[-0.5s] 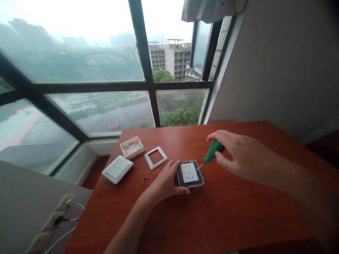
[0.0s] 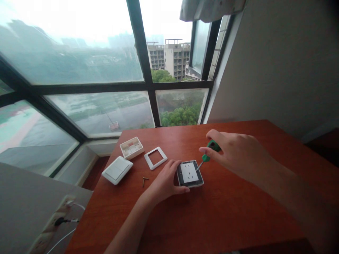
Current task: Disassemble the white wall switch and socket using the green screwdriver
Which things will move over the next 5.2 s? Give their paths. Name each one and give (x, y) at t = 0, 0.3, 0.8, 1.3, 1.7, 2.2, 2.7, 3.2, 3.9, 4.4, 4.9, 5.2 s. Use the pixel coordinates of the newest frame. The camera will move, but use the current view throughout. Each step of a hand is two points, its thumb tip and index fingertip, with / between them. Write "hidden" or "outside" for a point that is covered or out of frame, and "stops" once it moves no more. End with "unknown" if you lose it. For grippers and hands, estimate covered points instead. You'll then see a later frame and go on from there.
right hand: (204, 149)/(209, 141) (213, 158)/(199, 144) (210, 154)/(198, 143) (208, 151)/(203, 141) (201, 147)/(208, 141) (203, 148)/(206, 139) (204, 148)/(204, 137) (209, 155)/(198, 139) (208, 148)/(204, 139) (209, 151)/(200, 140) (205, 152)/(194, 135) (208, 152)/(199, 142)

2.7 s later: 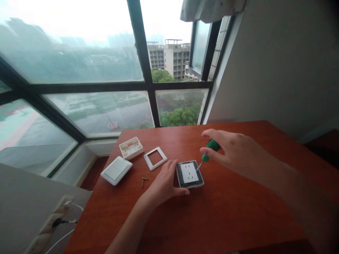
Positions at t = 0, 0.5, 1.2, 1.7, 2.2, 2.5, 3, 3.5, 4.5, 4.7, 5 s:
right hand: (205, 149)/(205, 138) (210, 156)/(198, 139) (208, 149)/(204, 139) (209, 151)/(200, 140) (205, 152)/(194, 135) (208, 152)/(200, 143) (209, 155)/(195, 139) (205, 146)/(205, 137) (208, 151)/(201, 144) (209, 152)/(202, 139) (210, 149)/(203, 141)

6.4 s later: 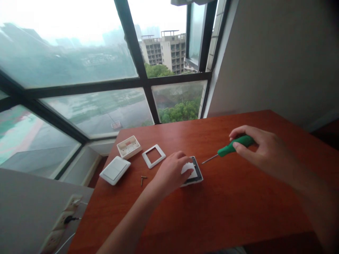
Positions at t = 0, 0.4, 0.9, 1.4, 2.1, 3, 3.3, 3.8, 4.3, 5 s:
green screwdriver: (229, 149) (233, 153) (230, 153) (229, 154) (229, 154) (225, 154) (218, 154) (206, 154) (197, 155) (190, 155)
left hand: (191, 170)/(194, 164) (195, 165)/(195, 167) (195, 166)/(193, 167) (192, 167)/(191, 168) (193, 166)/(190, 166) (149, 169)/(146, 173) (138, 178)/(138, 177) (139, 179)/(139, 177) (170, 182)/(172, 167) (180, 183)/(180, 161)
right hand: (235, 144)/(232, 140) (240, 148)/(236, 144) (237, 149)/(233, 144) (236, 150)/(232, 145) (235, 150)/(232, 145) (232, 150)/(228, 145) (224, 150)/(221, 145) (212, 150)/(209, 146) (202, 152)/(196, 148) (192, 151)/(187, 148)

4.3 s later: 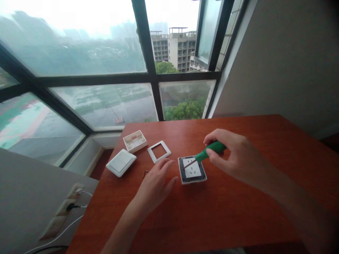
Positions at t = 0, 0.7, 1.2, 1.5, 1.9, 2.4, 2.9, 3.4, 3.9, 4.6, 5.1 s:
green screwdriver: (206, 153) (200, 152) (190, 150) stops
left hand: (174, 178)/(177, 163) (184, 180)/(185, 158) (184, 181)/(186, 158) (184, 181)/(186, 158) (184, 182)/(185, 158) (185, 180)/(185, 158) (182, 182)/(184, 158) (182, 183)/(185, 157) (183, 184)/(186, 158) (185, 185)/(187, 158) (186, 185)/(187, 157)
right hand: (212, 150)/(206, 146) (202, 148)/(197, 145) (184, 146)/(188, 142) (183, 145)/(178, 140) (181, 138)/(191, 138) (185, 141)/(181, 129) (185, 140)/(181, 130) (185, 141)/(180, 130) (183, 145)/(174, 127) (181, 144)/(186, 137) (187, 148)/(183, 139)

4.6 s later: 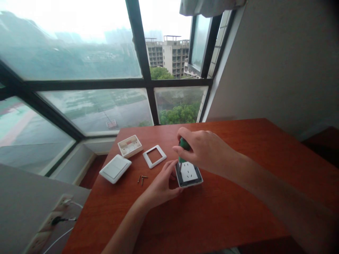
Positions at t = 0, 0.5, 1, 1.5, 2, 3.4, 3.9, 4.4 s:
green screwdriver: (183, 150) (184, 152) (185, 151) (186, 153) (186, 153) (189, 146) (189, 149) (187, 145)
white socket with back box: (189, 174) (189, 173) (189, 173) (188, 173) (189, 173) (192, 166) stops
left hand: (181, 189)/(183, 162) (182, 189)/(182, 161) (181, 187)/(181, 162) (180, 186)/(181, 162) (179, 187)/(181, 162) (189, 179)/(187, 156) stops
right hand: (176, 148)/(181, 141) (182, 152)/(178, 143) (179, 147)/(182, 138) (178, 148)/(187, 146) (180, 150)/(181, 146) (183, 144)/(186, 143) (184, 141)/(189, 141) (179, 140)/(182, 135)

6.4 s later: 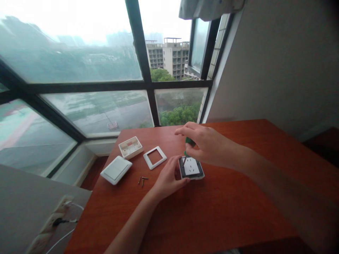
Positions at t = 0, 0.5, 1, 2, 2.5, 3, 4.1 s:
right hand: (189, 144)/(175, 136) (185, 145)/(172, 129) (188, 148)/(175, 132) (182, 143)/(179, 137) (188, 145)/(176, 136) stops

